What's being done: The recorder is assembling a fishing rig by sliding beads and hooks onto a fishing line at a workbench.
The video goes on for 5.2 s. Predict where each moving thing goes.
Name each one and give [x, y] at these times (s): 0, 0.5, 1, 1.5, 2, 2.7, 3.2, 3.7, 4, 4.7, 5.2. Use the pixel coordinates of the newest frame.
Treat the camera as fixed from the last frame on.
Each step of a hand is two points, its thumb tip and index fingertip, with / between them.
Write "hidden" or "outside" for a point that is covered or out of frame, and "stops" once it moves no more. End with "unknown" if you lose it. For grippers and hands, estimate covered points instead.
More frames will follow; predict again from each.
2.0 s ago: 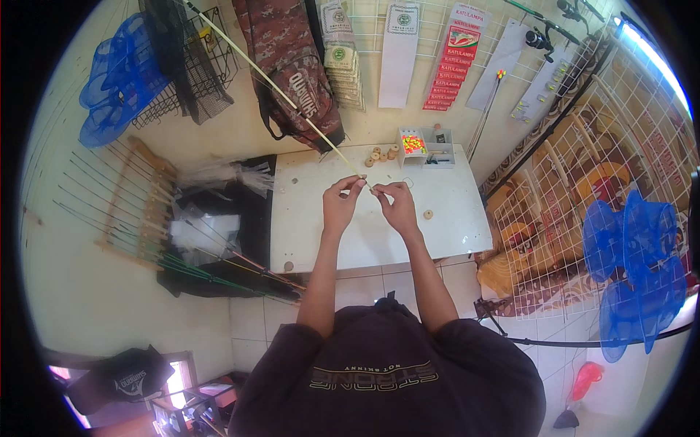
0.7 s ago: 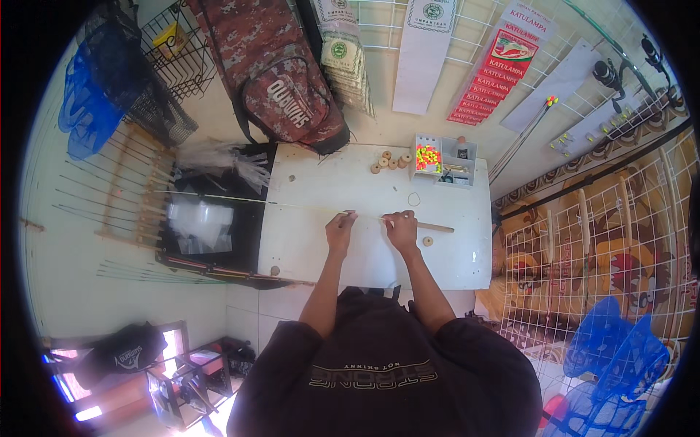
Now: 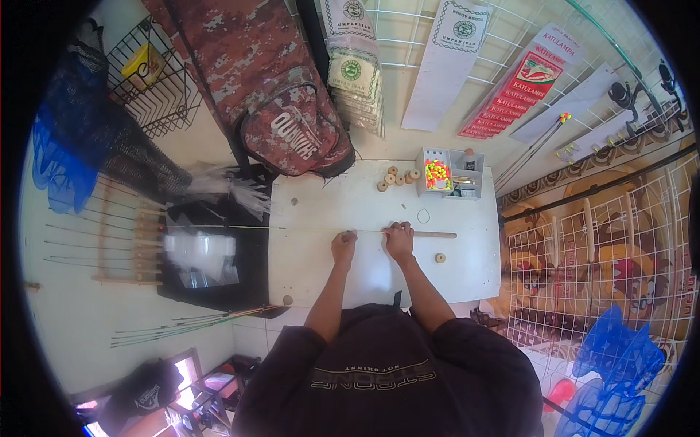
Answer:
thin pale fishing rod with wooden handle: [315, 229] [320, 227] [322, 226] [322, 226] [322, 226] [323, 225] [325, 225] [328, 225] stops
small round wooden spool: [440, 258] [440, 258] [441, 252] [443, 254] [456, 250] [457, 247] [452, 239] stops
left hand: [356, 232]/[354, 236] [377, 246]/[375, 235] [407, 256]/[409, 244] [421, 261]/[426, 244] [433, 251]/[433, 249] [423, 239]/[426, 236] [419, 236]/[418, 233] [424, 236]/[422, 232] [425, 237]/[426, 233] [429, 238]/[430, 235] [432, 237]/[431, 233]
right hand: [387, 236]/[383, 233] [397, 238]/[396, 226] [435, 253]/[436, 241] [436, 258]/[434, 244] [444, 252]/[445, 239] [445, 250]/[445, 235] [443, 241]/[443, 229] [443, 235]/[444, 221] stops

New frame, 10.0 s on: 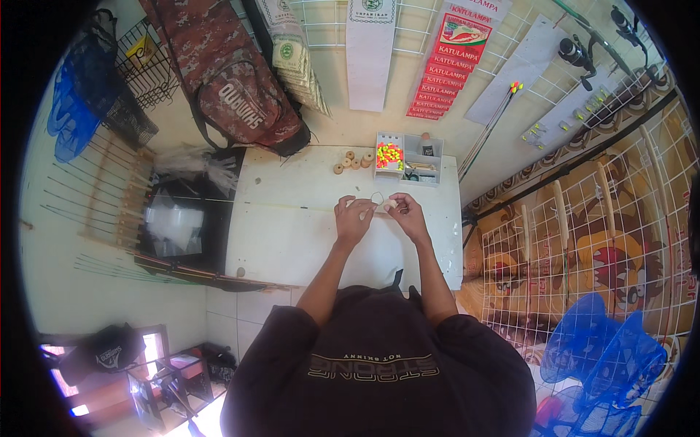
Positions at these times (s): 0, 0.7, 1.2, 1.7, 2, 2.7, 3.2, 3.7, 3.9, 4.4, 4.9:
thin pale fishing rod with wooden handle: [288, 206] [288, 207] [288, 206] [289, 207] [290, 207] [291, 208] [291, 208] [297, 208] [297, 209] [298, 206] [296, 195]
small round wooden spool: [390, 204] [388, 204] [386, 201] [383, 201] [380, 200] [377, 199] [379, 198] [391, 205] stops

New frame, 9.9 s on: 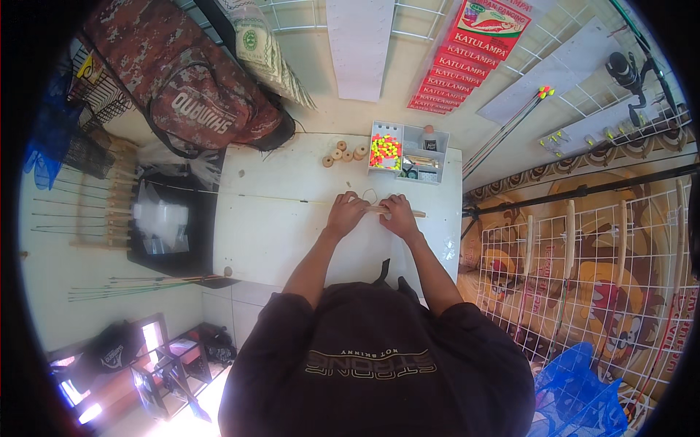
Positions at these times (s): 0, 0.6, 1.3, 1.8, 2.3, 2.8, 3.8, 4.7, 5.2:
left hand: [366, 213]/[368, 205] [365, 213]/[367, 205] [362, 210]/[364, 204] [362, 214]/[365, 200] [363, 213]/[363, 199] [352, 209]/[353, 199] [362, 197]/[364, 190] [368, 206]/[371, 198] [370, 210]/[373, 206]
right hand: [383, 217]/[381, 206] [382, 219]/[378, 206] [376, 214]/[376, 204] [378, 215]/[376, 203] [375, 217]/[377, 201] [379, 207]/[379, 196] [378, 190]/[381, 189] [382, 205]/[382, 204] [381, 204]/[382, 202]

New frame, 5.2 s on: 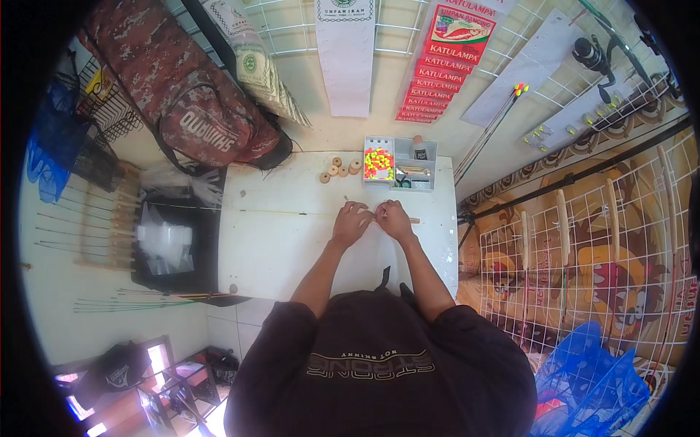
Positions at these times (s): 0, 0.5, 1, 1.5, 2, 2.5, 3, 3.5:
left hand: [367, 222]/[370, 218] [370, 226]/[372, 217] [368, 226]/[366, 215] [370, 217]/[367, 206] [372, 208]/[370, 197] [376, 200]/[372, 188] [373, 206]/[375, 194] [368, 218]/[371, 208]
right hand: [378, 216]/[378, 214] [379, 216]/[379, 214] [378, 222]/[376, 216] [381, 214]/[379, 208] [383, 208]/[381, 203] [388, 209]/[385, 205] [388, 207]/[390, 199] [377, 217]/[376, 208]

